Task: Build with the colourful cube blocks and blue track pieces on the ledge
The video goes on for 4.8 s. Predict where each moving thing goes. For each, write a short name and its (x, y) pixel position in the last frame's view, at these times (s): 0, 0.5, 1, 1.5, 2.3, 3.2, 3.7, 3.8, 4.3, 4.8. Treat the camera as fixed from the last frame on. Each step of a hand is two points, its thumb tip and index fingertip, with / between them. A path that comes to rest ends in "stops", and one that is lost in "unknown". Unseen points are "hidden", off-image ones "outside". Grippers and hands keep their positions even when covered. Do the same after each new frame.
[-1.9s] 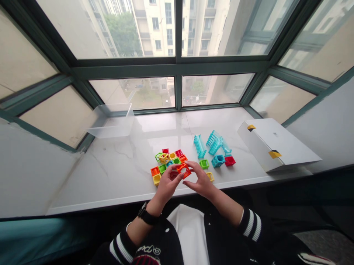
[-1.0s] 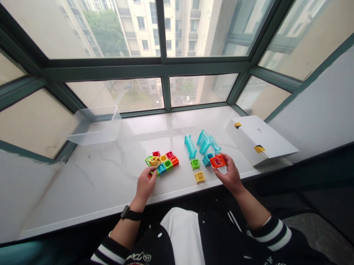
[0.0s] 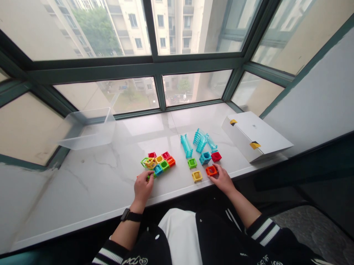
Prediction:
yellow cube block: (145, 187) (145, 187) (145, 187) (145, 187) (146, 186) (145, 191) (140, 180) (142, 179) (167, 174) (183, 171)
left hand: (152, 175)/(154, 173) (152, 175)/(154, 173) (151, 174)/(153, 173) (142, 181)/(143, 178) (145, 191)/(147, 192) (144, 190)/(146, 187) (136, 178)/(140, 177) (138, 176)/(143, 175) (162, 169)/(169, 168) (180, 171)/(180, 167)
right hand: (210, 175)/(213, 165) (209, 176)/(211, 166) (213, 176)/(214, 164) (201, 171)/(197, 169) (162, 189)/(155, 174) (162, 190)/(155, 175) (161, 186)/(154, 172) (161, 182)/(154, 168) (172, 179)/(168, 166) (183, 179)/(183, 162)

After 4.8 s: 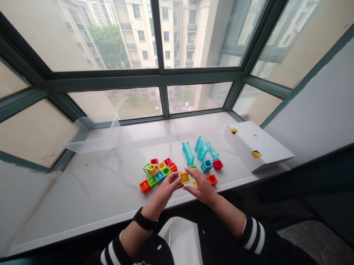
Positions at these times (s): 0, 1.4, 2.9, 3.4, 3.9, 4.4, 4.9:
yellow cube block: (185, 178) (205, 179) (200, 182) stops
left hand: (182, 177)/(182, 174) (200, 192)/(197, 179) (200, 189)/(197, 183) (199, 190)/(197, 182) (152, 180)/(152, 177) (149, 188)/(148, 179) (147, 190)/(152, 182)
right hand: (185, 187)/(185, 169) (207, 182)/(203, 172) (204, 184)/(198, 176) (204, 185)/(198, 176) (205, 186)/(199, 173) (195, 181)/(188, 175) (168, 191)/(162, 176)

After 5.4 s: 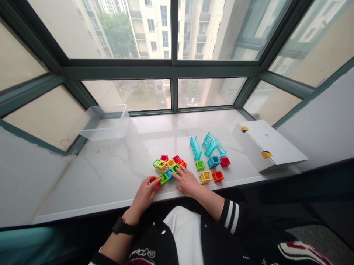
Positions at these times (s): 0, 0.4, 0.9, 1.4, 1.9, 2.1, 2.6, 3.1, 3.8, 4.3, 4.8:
orange cube block: (155, 181) (145, 176) (158, 168) (179, 169) (184, 169) (185, 170) (192, 170) (221, 172) (221, 175) stops
left hand: (155, 186)/(162, 179) (143, 176)/(142, 169) (154, 166)/(155, 162) (175, 168)/(176, 163) (181, 172)/(179, 170) (180, 171)/(178, 163) (190, 175)/(189, 166) (194, 179)/(194, 171) (187, 176)/(188, 172) stops
right hand: (176, 188)/(171, 173) (177, 191)/(171, 177) (177, 180)/(173, 166) (180, 176)/(181, 161) (186, 173)/(185, 161) (187, 174)/(185, 161) (190, 176)/(192, 159) (218, 176)/(222, 163) (218, 179)/(222, 166) stops

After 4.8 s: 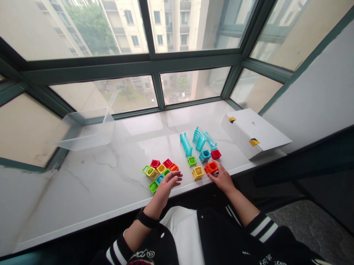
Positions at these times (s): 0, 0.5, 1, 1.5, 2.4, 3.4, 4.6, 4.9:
green cube block: (147, 170) (147, 170) (147, 170) (147, 170) (147, 173) (143, 180) (140, 178) (137, 181)
left hand: (179, 176)/(180, 173) (173, 176)/(174, 172) (165, 176)/(167, 173) (146, 176)/(143, 171) (156, 183)/(151, 170) (152, 183)/(144, 173) (136, 176)/(140, 175) (132, 178)/(137, 177)
right hand: (209, 173)/(213, 161) (209, 172)/(213, 159) (211, 174)/(218, 157) (211, 167)/(209, 156) (155, 180)/(152, 174) (155, 181)/(153, 172) (158, 182)/(152, 171) (158, 181)/(152, 172)

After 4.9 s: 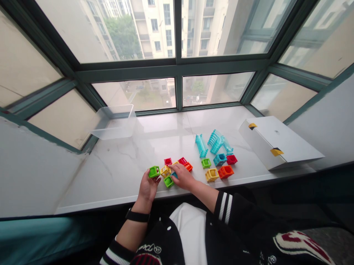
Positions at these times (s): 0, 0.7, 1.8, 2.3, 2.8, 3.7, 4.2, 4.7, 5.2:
green cube block: (154, 172) (157, 170) (200, 164) (213, 152) (211, 155) (206, 160) stops
left hand: (150, 169)/(154, 169) (153, 166)/(161, 164) (197, 165)/(196, 159) (201, 162)/(202, 158) (205, 167)/(204, 159) (204, 166)/(203, 159) (205, 167)/(203, 160) (205, 167)/(204, 161) (199, 164)/(199, 157)
right hand: (172, 176)/(168, 167) (169, 176)/(166, 164) (202, 170)/(200, 156) (218, 158)/(213, 149) (215, 159)/(210, 151) (209, 162)/(206, 158) stops

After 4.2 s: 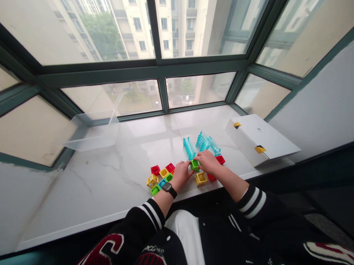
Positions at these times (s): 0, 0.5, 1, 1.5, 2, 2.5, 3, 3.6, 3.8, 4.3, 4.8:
green cube block: (155, 190) (155, 190) (155, 190) (155, 190) (156, 192) (156, 192) (148, 189) (161, 187) (163, 184) (167, 179) (186, 167)
left hand: (194, 171)/(192, 164) (194, 171)/(193, 165) (187, 170)/(188, 162) (139, 190)/(141, 186) (157, 196)/(158, 187) (155, 197)/(158, 186) (147, 191)/(146, 182) (160, 189)/(158, 179) (162, 189)/(159, 178) (167, 184)/(162, 176) (175, 181)/(172, 168)
right hand: (198, 167)/(194, 162) (198, 166)/(194, 162) (199, 167)/(194, 161) (182, 172)/(177, 167) (169, 195)/(163, 185) (169, 195)/(163, 184) (169, 197)/(162, 183) (163, 192)/(158, 180) (166, 189)/(160, 175) (173, 183)/(166, 170) (191, 171)/(187, 160)

